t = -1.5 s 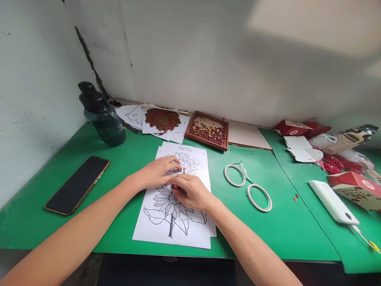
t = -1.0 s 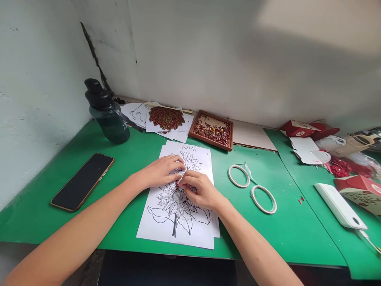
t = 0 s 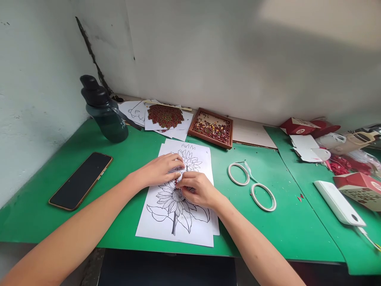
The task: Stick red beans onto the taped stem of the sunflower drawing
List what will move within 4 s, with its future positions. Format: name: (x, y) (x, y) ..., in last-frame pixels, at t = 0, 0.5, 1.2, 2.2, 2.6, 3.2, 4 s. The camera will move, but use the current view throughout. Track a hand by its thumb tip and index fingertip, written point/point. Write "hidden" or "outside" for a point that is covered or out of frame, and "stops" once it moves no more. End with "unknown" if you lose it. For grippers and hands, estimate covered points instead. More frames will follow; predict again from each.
left hand: (180, 173)/(185, 171) (180, 173)/(185, 171) (181, 174)/(185, 171) (180, 172)/(185, 172) (179, 183)/(187, 171) (181, 176)/(186, 171) (180, 182)/(185, 172)
right hand: (185, 188)/(176, 190) (184, 189)/(176, 191) (185, 187)/(175, 188) (188, 186)/(175, 179) (195, 172)/(190, 163) (196, 169)/(190, 163) (225, 141)/(222, 137)

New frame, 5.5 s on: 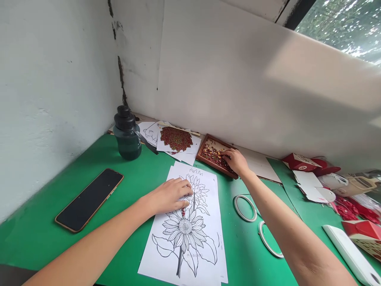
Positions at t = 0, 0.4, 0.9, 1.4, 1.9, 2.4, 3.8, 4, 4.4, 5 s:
small red bean: hidden hidden hidden hidden (189, 205) (189, 206) (184, 215) stops
right hand: (224, 156)/(220, 155) (224, 155)/(220, 155) (228, 155)/(226, 155) (193, 210)/(189, 212) (194, 207)/(190, 208) (193, 207)/(188, 208) (188, 215)/(186, 217) (188, 215)/(186, 217) (187, 216)/(186, 216) (192, 215)/(187, 218)

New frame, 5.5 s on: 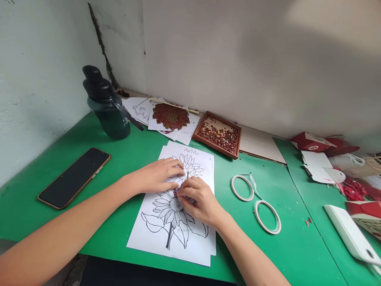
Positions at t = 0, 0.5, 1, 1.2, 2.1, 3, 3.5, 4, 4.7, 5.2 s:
left hand: (178, 185)/(185, 178) (176, 191)/(186, 178) (175, 190)/(185, 179) (176, 191)/(184, 179) (178, 179)/(185, 178) (181, 189)/(186, 177) (181, 186)/(187, 178) (179, 190)/(185, 178) (180, 192)/(184, 182) (177, 195)/(186, 181)
right hand: (182, 195)/(177, 198) (182, 196)/(177, 198) (180, 198)/(175, 200) (183, 193)/(178, 196) (182, 195)/(176, 197) (197, 179)/(192, 179) (201, 175)/(197, 176) (222, 143)/(218, 142) (219, 134)/(216, 135) (224, 142)/(221, 145)

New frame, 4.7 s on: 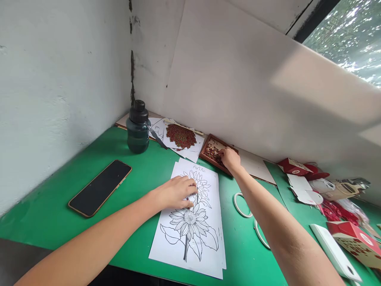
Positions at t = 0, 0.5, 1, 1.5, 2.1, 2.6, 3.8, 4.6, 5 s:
small red bean: hidden hidden hidden hidden hidden (195, 199) (186, 206) stops
left hand: (193, 206)/(195, 197) (191, 209)/(197, 196) (194, 207)/(199, 194) (193, 203)/(198, 190) (193, 199)/(194, 196) (195, 194)/(199, 192) stops
right hand: (221, 155)/(218, 155) (230, 164)/(227, 166) (227, 217)/(222, 217) (225, 217)/(220, 218) (199, 197)/(195, 200) (200, 200)/(198, 201) (192, 208)/(189, 210) (194, 212)/(190, 214) (194, 212)/(191, 214)

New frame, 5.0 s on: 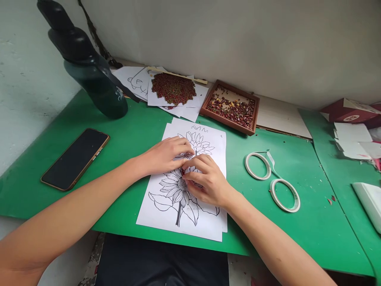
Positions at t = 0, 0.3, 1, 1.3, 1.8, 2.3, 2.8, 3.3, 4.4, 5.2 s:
small red bean: hidden hidden hidden hidden hidden hidden hidden hidden (197, 164) (188, 171)
left hand: (189, 160)/(194, 157) (188, 158)/(194, 158) (188, 174)/(195, 160) (189, 172)/(195, 160) (189, 167)/(196, 159) (188, 167)/(194, 160) (187, 166)/(192, 160) (188, 166)/(192, 159) (188, 171)/(196, 161) (184, 159)/(194, 160)
right hand: (189, 179)/(184, 181) (195, 174)/(188, 175) (214, 154)/(205, 153) (213, 154)/(204, 153) (212, 154)/(203, 154) (222, 105)/(216, 104) (218, 100)/(215, 101) (222, 101)/(218, 103) (202, 165)/(196, 164) (194, 171)/(187, 172)

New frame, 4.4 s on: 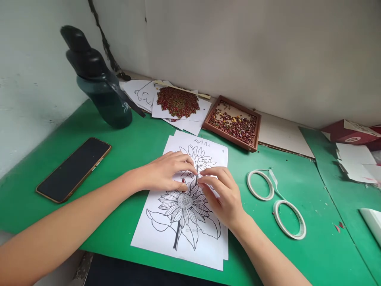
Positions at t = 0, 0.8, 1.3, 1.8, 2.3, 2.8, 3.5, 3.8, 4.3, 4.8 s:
small red bean: (198, 182) (188, 188) (188, 183) (185, 183) (183, 184) stops
left hand: (188, 187)/(197, 177) (184, 174)/(194, 175) (185, 178)/(195, 176) (182, 175)/(193, 176) (181, 178)/(194, 176) (180, 179)/(194, 176) (180, 178)/(193, 176) (181, 178)/(195, 176) (182, 178)/(194, 176) (183, 180)/(196, 176)
right hand: (203, 182)/(197, 182) (194, 188)/(187, 189) (195, 185)/(189, 185) (189, 182)/(185, 182) (187, 182)/(183, 185) (191, 188)/(185, 188) stops

